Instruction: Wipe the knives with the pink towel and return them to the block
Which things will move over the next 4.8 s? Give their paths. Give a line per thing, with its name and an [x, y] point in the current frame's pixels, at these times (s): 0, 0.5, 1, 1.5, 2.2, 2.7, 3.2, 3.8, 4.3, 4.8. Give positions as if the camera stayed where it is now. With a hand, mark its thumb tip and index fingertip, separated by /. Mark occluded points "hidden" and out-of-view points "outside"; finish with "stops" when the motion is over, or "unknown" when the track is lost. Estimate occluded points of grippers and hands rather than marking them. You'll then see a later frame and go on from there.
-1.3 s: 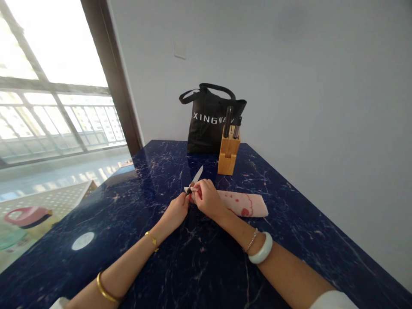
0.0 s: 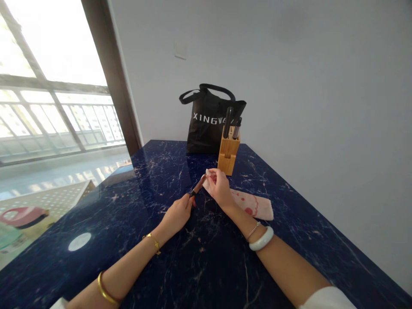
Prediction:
right hand: [209, 176]/[209, 171] [196, 187]/[194, 186] [198, 188]/[195, 186] [208, 177]/[206, 175] [213, 173]/[214, 172] [195, 189]/[194, 190] [200, 186]/[199, 186] [207, 178]/[205, 176] [195, 190]/[193, 189] [203, 184]/[201, 183]

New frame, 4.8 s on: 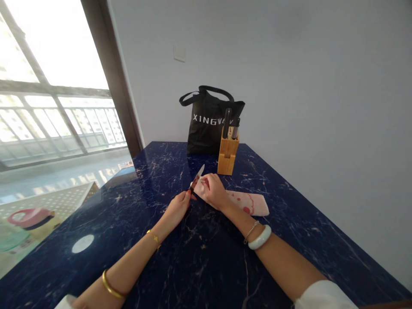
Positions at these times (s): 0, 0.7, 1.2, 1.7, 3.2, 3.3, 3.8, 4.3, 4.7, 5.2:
small black-handled knife: [193, 185] [193, 186] [194, 190] hidden [189, 179] [191, 179] [193, 182] [187, 178] [187, 176] [192, 179]
pink patterned towel: [237, 201] [236, 201] [237, 203] [242, 200] [234, 202] [233, 202] [233, 202] [226, 203] [224, 204] [229, 203]
right hand: [203, 184]/[201, 182] [196, 189]/[193, 188] [200, 188]/[197, 187] [211, 174]/[211, 172] [198, 186]/[195, 182] [196, 187]/[193, 183] [196, 186]/[193, 184] [184, 198]/[182, 197] [184, 198]/[181, 197] [200, 182]/[198, 180]

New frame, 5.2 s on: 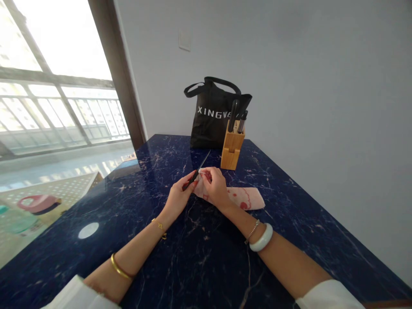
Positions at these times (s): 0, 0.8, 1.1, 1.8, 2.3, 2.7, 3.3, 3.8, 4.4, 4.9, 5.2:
small black-handled knife: [196, 172] [197, 171] [198, 174] [199, 170] [199, 169] [194, 172] [185, 169] [180, 162] [296, 110] [263, 95] [249, 107]
pink patterned towel: [233, 197] [233, 197] [233, 197] [233, 196] [234, 196] [232, 197] [227, 198] [231, 196] [222, 198] stops
left hand: [197, 183]/[195, 171] [197, 190]/[196, 171] [191, 179]/[196, 173] [196, 184]/[195, 170] [200, 188]/[195, 169] [190, 182]/[192, 171] [185, 179]/[185, 170] [188, 174]/[187, 163] [192, 180]/[198, 175] [189, 180]/[197, 177] [188, 180]/[195, 177]
right hand: [204, 175]/[202, 173] [199, 178]/[197, 177] [200, 178]/[198, 177] [200, 177]/[198, 175] [202, 176]/[199, 174] [195, 182]/[192, 180] [185, 195]/[180, 194] [186, 180]/[188, 167] [290, 115]/[283, 120] [256, 98]/[256, 108] [245, 99]/[247, 121]

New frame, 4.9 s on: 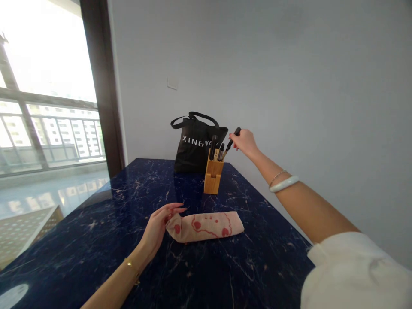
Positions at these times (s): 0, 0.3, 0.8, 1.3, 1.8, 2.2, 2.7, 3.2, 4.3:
small black-handled knife: [230, 144] [222, 150] [231, 155] stops
pink patterned towel: [205, 226] [205, 227] [202, 227] [201, 221] [198, 218] [199, 216] [194, 217] [201, 217] [217, 214]
left hand: [172, 209]/[180, 205] [171, 210]/[178, 206] [165, 211]/[166, 206] [169, 217]/[169, 202] [167, 210]/[163, 207] [167, 216]/[164, 213] [169, 218]/[166, 213] [169, 218]/[166, 213] [174, 215]/[171, 212]
right hand: [230, 135]/[230, 142] [222, 135]/[225, 151] [229, 214]/[235, 215] [230, 207]/[232, 203] [228, 203]/[232, 197] [212, 187]/[225, 178] [208, 179]/[225, 172] [221, 183]/[231, 181] [224, 195]/[225, 185]

